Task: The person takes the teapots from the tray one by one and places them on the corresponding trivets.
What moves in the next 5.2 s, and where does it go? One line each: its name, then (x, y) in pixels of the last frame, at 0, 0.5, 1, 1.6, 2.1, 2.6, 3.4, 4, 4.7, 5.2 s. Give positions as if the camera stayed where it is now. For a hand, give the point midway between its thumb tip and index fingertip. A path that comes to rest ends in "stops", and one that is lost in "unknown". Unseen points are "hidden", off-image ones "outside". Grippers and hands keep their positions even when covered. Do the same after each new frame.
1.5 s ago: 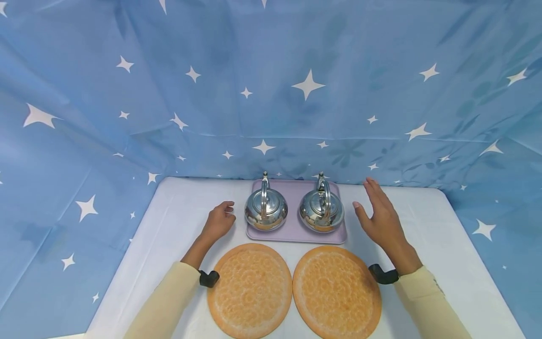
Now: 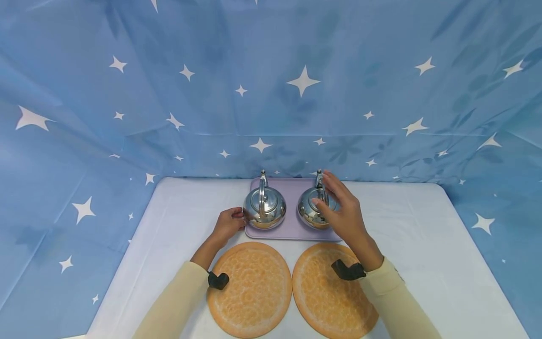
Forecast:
right hand: (324, 189) (312, 192) (297, 195) (281, 199) (275, 200) (268, 202) (262, 205) stops

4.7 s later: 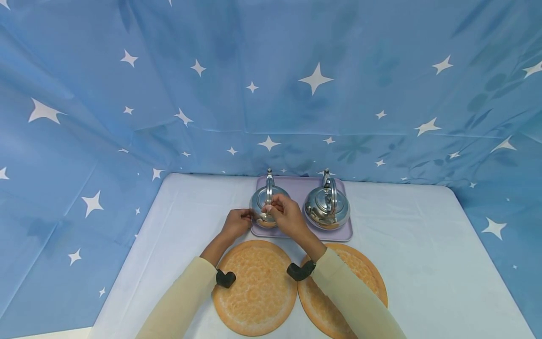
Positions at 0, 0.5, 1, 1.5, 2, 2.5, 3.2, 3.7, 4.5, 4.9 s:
shiny steel teapot: (270, 204) (271, 204) (272, 207) (272, 209) (270, 213) (268, 218) (268, 228) (266, 235) (263, 247) (261, 252)
right hand: (271, 207) (270, 207) (270, 208) (270, 210) (268, 217) (266, 224) (266, 237) (263, 244) (260, 257) (260, 261)

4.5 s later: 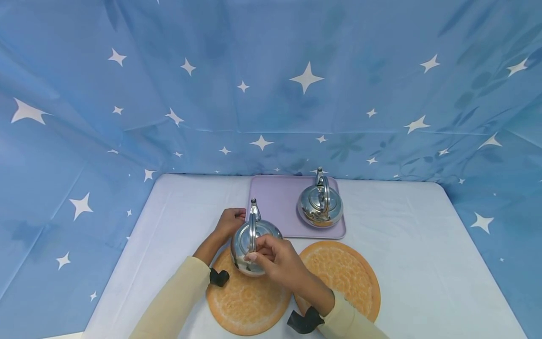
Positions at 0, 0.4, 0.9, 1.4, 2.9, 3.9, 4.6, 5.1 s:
shiny steel teapot: (256, 247) (255, 251) (255, 254) (253, 259) (252, 265) stops
right hand: (254, 256) (253, 260) (252, 264) (251, 270) (249, 281) (287, 236) (299, 229) (310, 222)

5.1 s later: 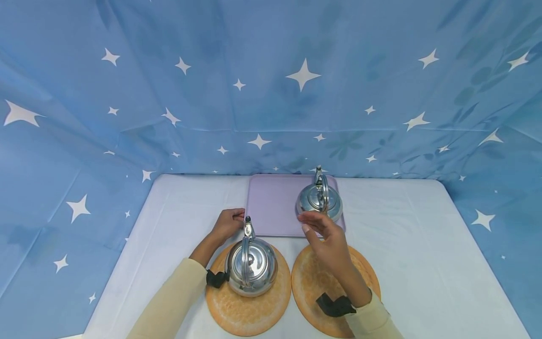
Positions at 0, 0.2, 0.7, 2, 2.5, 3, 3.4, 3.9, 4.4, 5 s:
shiny steel teapot: (319, 203) (319, 203) (319, 203) (319, 203) (318, 202) (319, 203) (319, 203) (318, 206) (322, 212) (325, 223)
right hand: (308, 222) (315, 218) (333, 212) (335, 200) (328, 199) (326, 200) (326, 202) (327, 205) (333, 213) (338, 227)

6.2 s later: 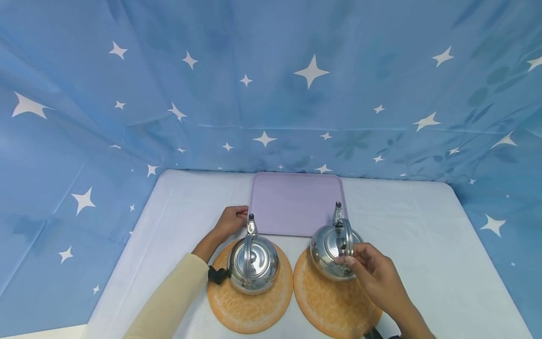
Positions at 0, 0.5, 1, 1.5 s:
shiny steel teapot: (337, 250) (341, 260) (342, 266) (344, 269)
right hand: (351, 258) (354, 268) (355, 277) (357, 284)

